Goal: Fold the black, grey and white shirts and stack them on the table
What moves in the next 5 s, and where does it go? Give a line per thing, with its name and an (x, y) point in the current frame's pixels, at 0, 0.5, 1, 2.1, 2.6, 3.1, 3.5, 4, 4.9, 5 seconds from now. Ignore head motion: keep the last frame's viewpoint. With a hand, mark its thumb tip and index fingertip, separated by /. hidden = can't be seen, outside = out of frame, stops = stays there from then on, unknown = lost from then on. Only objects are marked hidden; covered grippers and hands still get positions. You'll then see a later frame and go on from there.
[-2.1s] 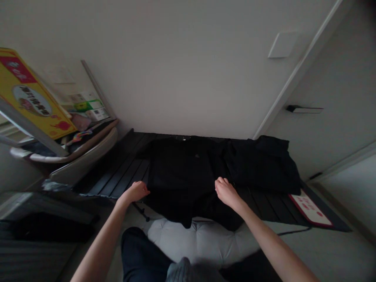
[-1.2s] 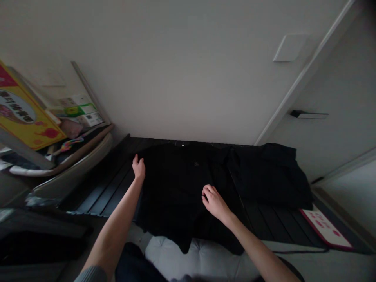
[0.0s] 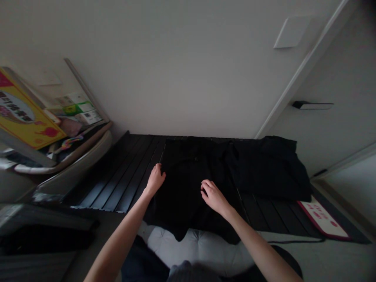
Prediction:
black T-shirt: (189, 186) (190, 186) (195, 187) (197, 197) (199, 194) (201, 197) (199, 191) (195, 186) stops
left hand: (164, 173)/(163, 165) (157, 200)/(154, 199) (175, 224)/(179, 212) (165, 237)/(167, 225) (177, 244)/(176, 229) (174, 257)/(182, 259) (197, 270)/(204, 275) (190, 223)/(197, 220) (189, 191)/(195, 190) (185, 187)/(191, 185)
right hand: (204, 191)/(201, 192) (204, 192)/(201, 192) (201, 193)/(198, 194) (180, 190)/(184, 194) (183, 192)/(187, 195) (179, 201)/(180, 197) (182, 186)/(186, 184) (199, 174)/(199, 172) (217, 148)/(215, 142) (212, 145)/(210, 138)

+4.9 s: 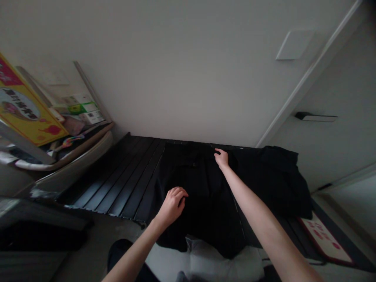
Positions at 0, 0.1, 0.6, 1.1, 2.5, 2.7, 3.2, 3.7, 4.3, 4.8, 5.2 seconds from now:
black T-shirt: (194, 194) (193, 193) (184, 192) (184, 193) (178, 195) (178, 194) (176, 200) (177, 199) (175, 206) (175, 204) (180, 180)
left hand: (183, 198)/(189, 197) (180, 194)/(186, 192) (174, 191)/(180, 188) (174, 195)/(180, 191) (198, 239)/(207, 231) (194, 243)/(201, 242) (153, 237)/(162, 232) (160, 237)/(156, 224) (154, 245)/(147, 223) (152, 235)/(159, 226) (162, 177)/(165, 171)
right hand: (215, 154)/(214, 149) (211, 152)/(209, 145) (180, 158)/(175, 148) (183, 166)/(180, 159) (207, 222)/(201, 213) (196, 236)/(185, 226) (194, 254)/(178, 231) (211, 253)/(189, 240) (199, 246)/(183, 241) (197, 240)/(186, 231) (201, 173)/(198, 170)

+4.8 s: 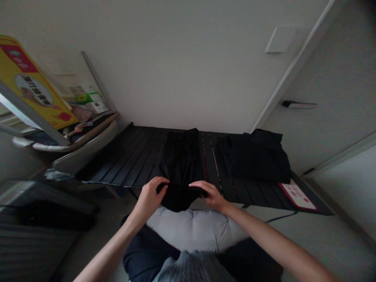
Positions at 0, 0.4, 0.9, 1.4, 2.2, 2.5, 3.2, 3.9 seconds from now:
black T-shirt: (181, 168) (184, 154) (184, 143) (184, 148) (184, 149) (200, 148) (251, 151) (247, 149)
left hand: (165, 187)/(169, 182) (169, 151)/(171, 147) (176, 129)/(173, 119) (178, 141)/(175, 137) (171, 149)/(174, 141) (188, 144)/(191, 134) (237, 153)/(233, 142) (240, 151)/(225, 149)
right hand: (199, 193)/(190, 188) (201, 147)/(198, 146) (197, 123)/(198, 122) (193, 140)/(199, 137) (198, 146)/(197, 139) (212, 139)/(205, 134) (270, 144)/(274, 140) (264, 144)/(277, 154)

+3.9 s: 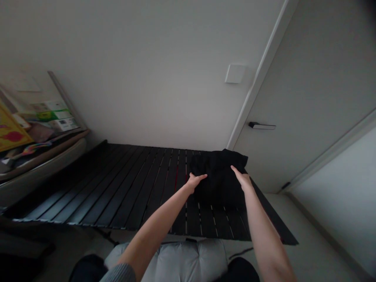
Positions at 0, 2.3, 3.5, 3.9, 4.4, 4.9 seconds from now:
pile of dark shirts: (221, 186) (90, 163) (91, 168) stops
black T-shirt with white tag: hidden hidden (147, 198) (154, 193) (163, 160) (169, 170)
left hand: (207, 176)/(196, 172) (86, 169)/(81, 164) (137, 177)/(146, 168) (145, 183)/(149, 167) (123, 160)/(125, 156) (135, 170)/(142, 163)

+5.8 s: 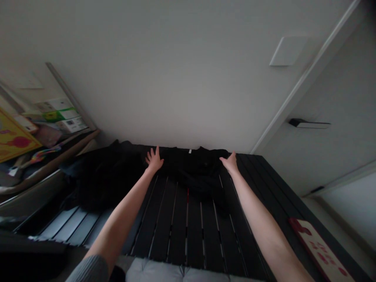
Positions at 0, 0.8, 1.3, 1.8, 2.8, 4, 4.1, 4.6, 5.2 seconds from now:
black T-shirt with white tag: (193, 168) (193, 175) (185, 177) (186, 190) (193, 212) (193, 210) stops
left hand: (163, 160)/(160, 148) (193, 198)/(196, 195) (154, 208)/(152, 203) (142, 209)/(139, 202) (143, 233)/(143, 214) (161, 171)/(160, 167) (157, 168)/(156, 164) (161, 167)/(160, 163) (167, 165)/(164, 160)
right hand: (221, 157)/(231, 150) (203, 191)/(203, 179) (205, 193)/(211, 202) unknown

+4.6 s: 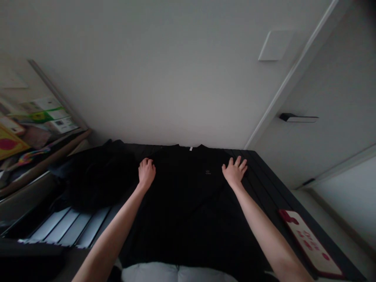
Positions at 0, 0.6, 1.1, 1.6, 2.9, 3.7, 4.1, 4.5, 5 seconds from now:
black T-shirt with white tag: (190, 205) (188, 205) (185, 204) hidden (197, 206) (200, 207) (204, 205) (205, 205) (204, 200)
left hand: (154, 166)/(153, 161) (160, 164)/(157, 158) (147, 179)/(141, 179) unknown
right hand: (225, 165)/(232, 159) (209, 164)/(212, 158) (206, 170)/(207, 163) (184, 175)/(182, 171) (170, 154)/(174, 150) (188, 153)/(190, 154) (195, 152)/(198, 147) (202, 162)/(202, 156) (221, 176)/(228, 172)

